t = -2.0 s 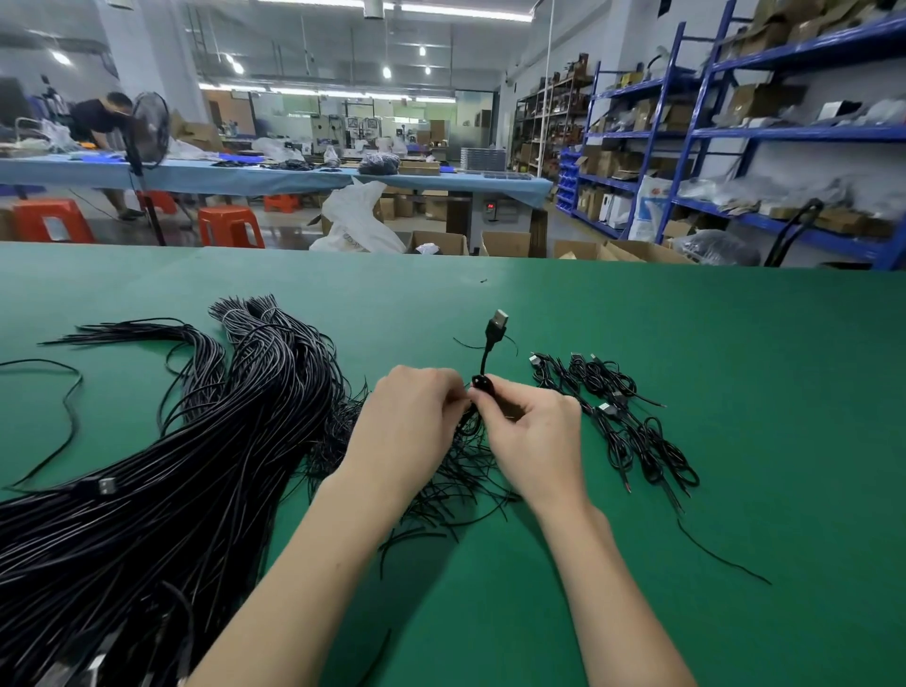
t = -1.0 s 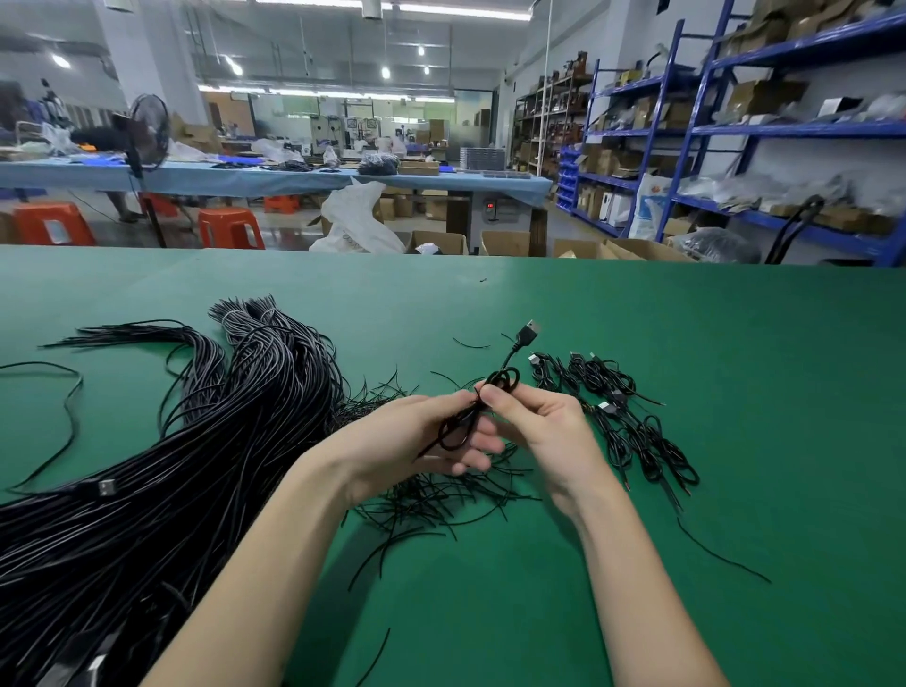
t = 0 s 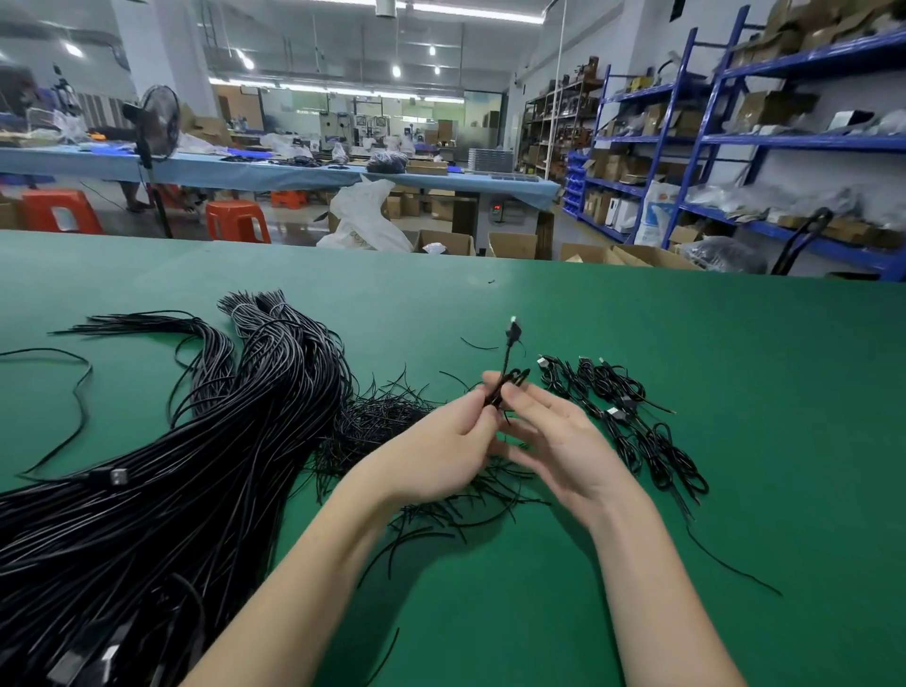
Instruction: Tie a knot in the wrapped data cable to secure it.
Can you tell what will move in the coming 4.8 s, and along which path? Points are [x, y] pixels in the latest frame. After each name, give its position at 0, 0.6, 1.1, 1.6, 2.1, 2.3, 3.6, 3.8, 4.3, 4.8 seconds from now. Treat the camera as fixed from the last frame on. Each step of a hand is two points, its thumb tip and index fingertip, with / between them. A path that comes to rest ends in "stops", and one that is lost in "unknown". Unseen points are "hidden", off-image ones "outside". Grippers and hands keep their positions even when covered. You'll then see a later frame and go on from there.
black USB data cable: [497, 394] [493, 382] [490, 384] [498, 388] [501, 390] [494, 385] [468, 409] [459, 395] [481, 378] [493, 377]
left hand: [497, 407]/[496, 433] [496, 400]/[484, 420] [492, 400]/[479, 423] [498, 408]/[484, 429] [499, 407]/[484, 420] [489, 403]/[478, 421] [460, 426]/[458, 439] [455, 408]/[453, 423] [475, 391]/[462, 412] [487, 385]/[467, 414]
right hand: [500, 388]/[481, 385] [501, 397]/[496, 418] [498, 407]/[494, 406] [498, 410]/[498, 414] [494, 418]/[499, 408] [489, 410]/[503, 398] [467, 420]/[475, 429] [464, 407]/[468, 416] [481, 395]/[479, 410] [490, 398]/[477, 405]

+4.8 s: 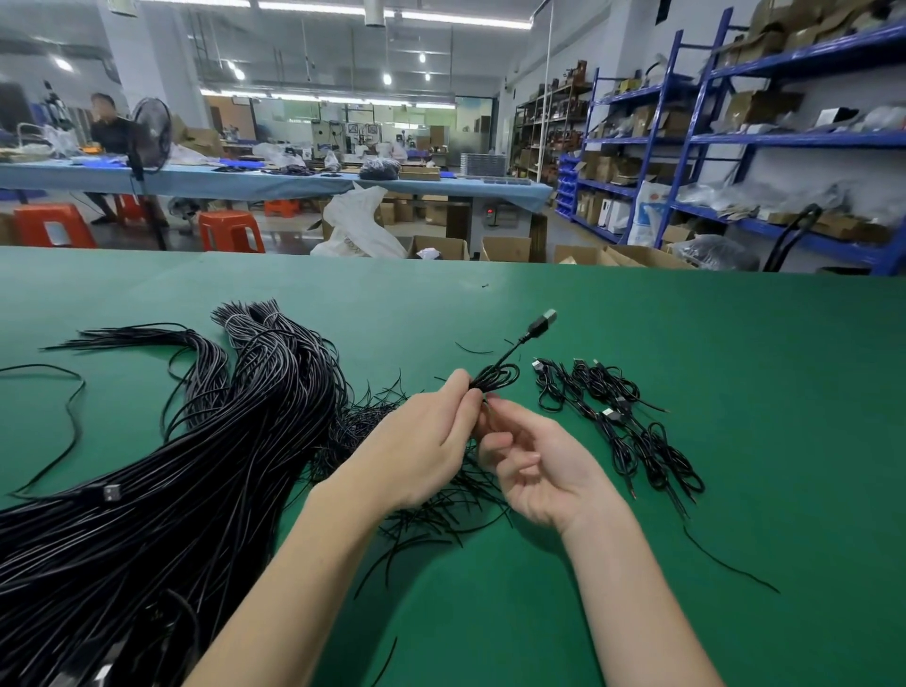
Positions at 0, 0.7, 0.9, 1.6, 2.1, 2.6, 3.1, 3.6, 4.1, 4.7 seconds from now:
black USB data cable: [486, 382] [470, 380] [466, 376] [470, 415] [467, 393] [486, 399] [489, 404] [479, 404] [473, 405] [470, 412]
left hand: [480, 391]/[460, 419] [461, 383]/[466, 417] [459, 379]/[460, 414] [467, 412]/[463, 443] [464, 394]/[484, 415] [481, 410]/[483, 393] [488, 416]/[485, 406] [479, 405]/[476, 409] [474, 402]/[470, 401] [473, 416]/[469, 414]
right hand: [483, 403]/[471, 410] [475, 399]/[474, 397] [474, 395]/[473, 399] [464, 429]/[474, 437] [486, 402]/[471, 431] [478, 414]/[472, 424] [486, 423]/[482, 425] [483, 412]/[485, 407] [482, 402]/[476, 423] [475, 423]/[481, 424]

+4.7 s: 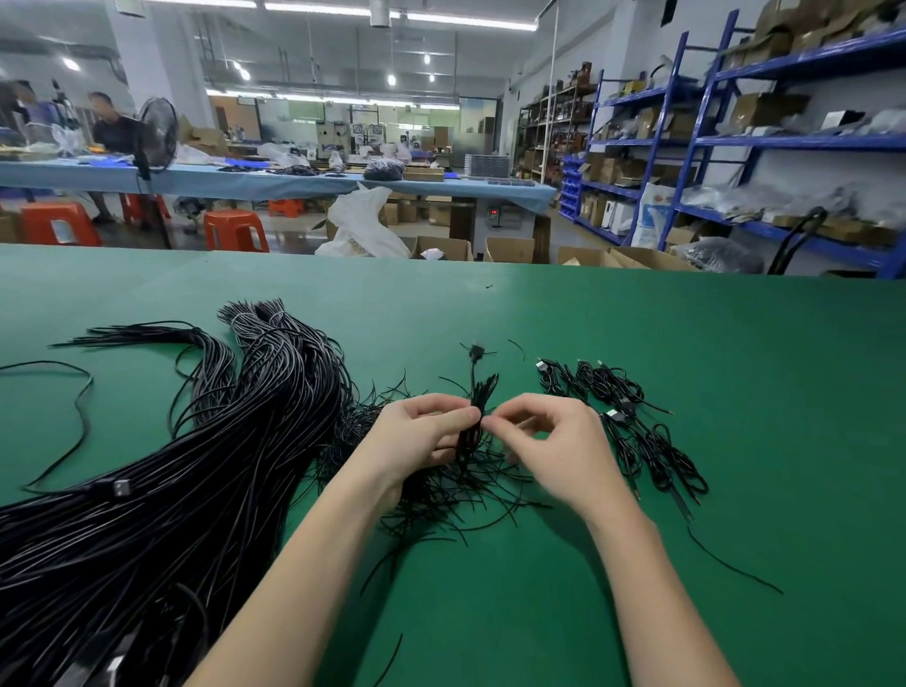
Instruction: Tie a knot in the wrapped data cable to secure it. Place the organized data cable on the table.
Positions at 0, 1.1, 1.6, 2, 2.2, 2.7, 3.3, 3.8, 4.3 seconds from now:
black USB data cable: [476, 411] [616, 441] [618, 438] [615, 451] stops
black USB data cable: hidden hidden hidden hidden hidden hidden hidden [287, 389] [425, 422]
left hand: [479, 415]/[475, 413] [465, 405]/[470, 410] [463, 409]/[468, 412] [450, 404]/[446, 408] [420, 396]/[411, 405] [319, 418]/[305, 401] [307, 432]/[299, 419] [324, 412]/[323, 406] [433, 426]/[420, 435]
right hand: [480, 422]/[486, 424] [605, 436]/[604, 427] [608, 424]/[605, 412] [470, 427]/[461, 416] [455, 438]/[446, 427] [434, 450]/[425, 438] [407, 460]/[397, 451] [410, 456]/[399, 447] [416, 442]/[407, 404]

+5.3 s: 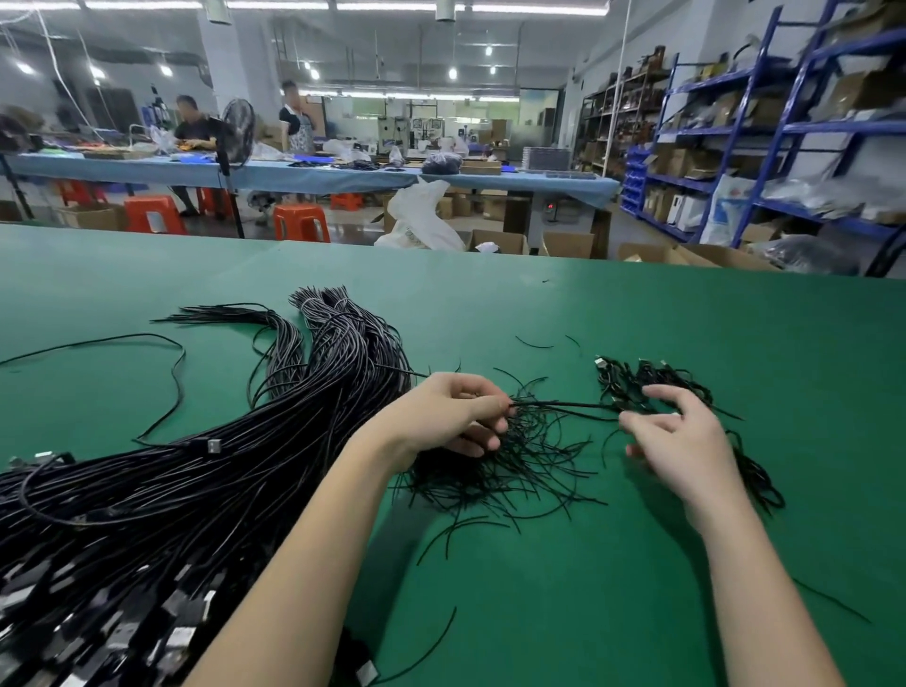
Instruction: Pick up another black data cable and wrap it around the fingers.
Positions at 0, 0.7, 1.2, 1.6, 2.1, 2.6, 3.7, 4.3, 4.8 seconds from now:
black USB data cable: [559, 407] [505, 416] [500, 404] [487, 403] [558, 408] [498, 375] [502, 433] [501, 411] [514, 402]
left hand: [510, 400]/[514, 415] [496, 361]/[527, 383] [476, 323]/[545, 347] [480, 307]/[548, 367] [560, 400]/[568, 488] [519, 367]/[554, 373] [555, 404]/[587, 466] [550, 386]/[568, 403] [529, 357]/[580, 380]
right hand: [625, 413]/[635, 384] [499, 438]/[503, 460] [497, 426]/[478, 464] [503, 447]/[518, 489] [558, 402]/[588, 409] [581, 363]/[574, 409] [537, 430]/[555, 462] [544, 386]/[533, 401] [525, 447]/[525, 472]

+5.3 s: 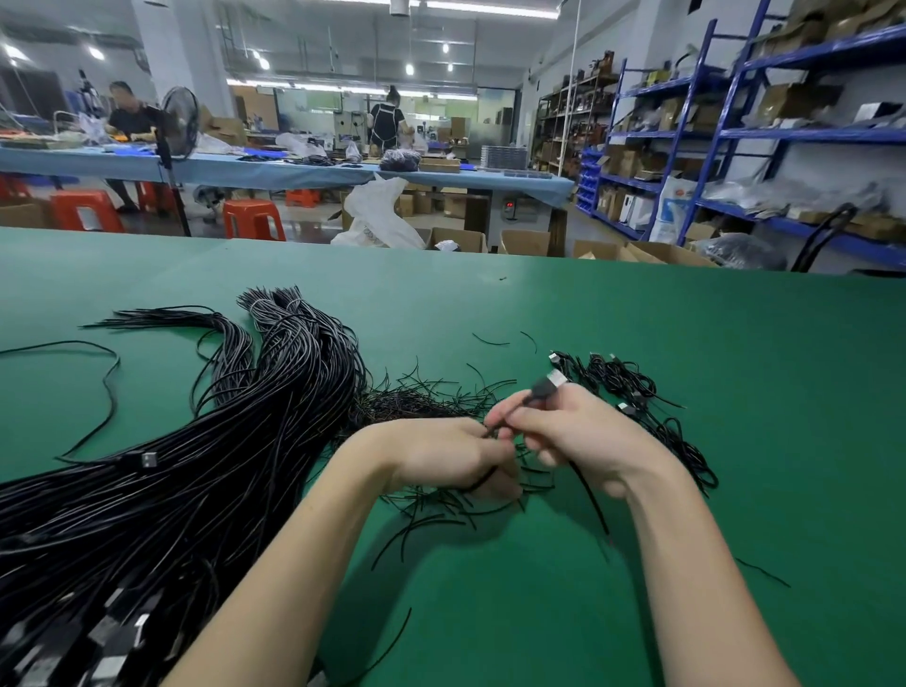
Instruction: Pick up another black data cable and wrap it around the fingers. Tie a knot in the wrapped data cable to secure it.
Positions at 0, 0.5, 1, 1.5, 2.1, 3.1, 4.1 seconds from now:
black USB data cable: [498, 436] [475, 408] [473, 379] [496, 409] [490, 449] [502, 420] [507, 419]
left hand: [509, 443]/[491, 469] [484, 369]/[517, 388] [499, 373]/[515, 392] [518, 408]/[536, 433] [527, 431]/[536, 466] [507, 386]/[535, 376] [500, 419]/[497, 425]
right hand: [505, 412]/[487, 426] [490, 411]/[492, 408] [478, 427]/[490, 443] [489, 381]/[479, 375] [488, 400]/[493, 410] [493, 379]/[493, 385] [490, 392]/[501, 419]

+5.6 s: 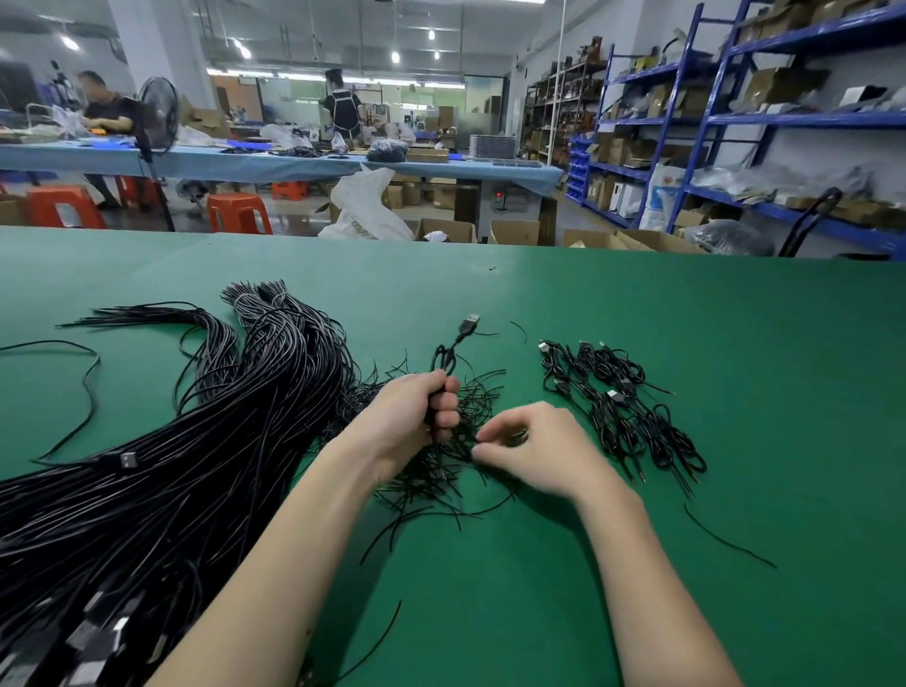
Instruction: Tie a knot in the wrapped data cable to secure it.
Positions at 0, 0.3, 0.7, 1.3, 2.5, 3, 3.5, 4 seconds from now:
black USB data cable: [439, 387] [427, 386] [429, 386] [470, 378] [472, 369] [478, 373] [491, 402] [509, 479]
black twist tie: hidden [489, 471] [505, 458] [474, 390] [463, 374] [476, 382] [489, 410] [521, 450]
left hand: [445, 374]/[452, 385] [432, 375]/[440, 384] [434, 377]/[439, 388] [471, 379]/[465, 403] [450, 357]/[459, 372] [468, 356]/[458, 371] [494, 392]/[476, 399] [504, 470]/[492, 471]
right hand: [472, 449]/[478, 443] [475, 445]/[477, 444] [493, 423]/[497, 427] [474, 384]/[477, 391] [473, 371]/[473, 386] [487, 389]/[484, 385] [498, 413]/[505, 387] [508, 456]/[513, 433]

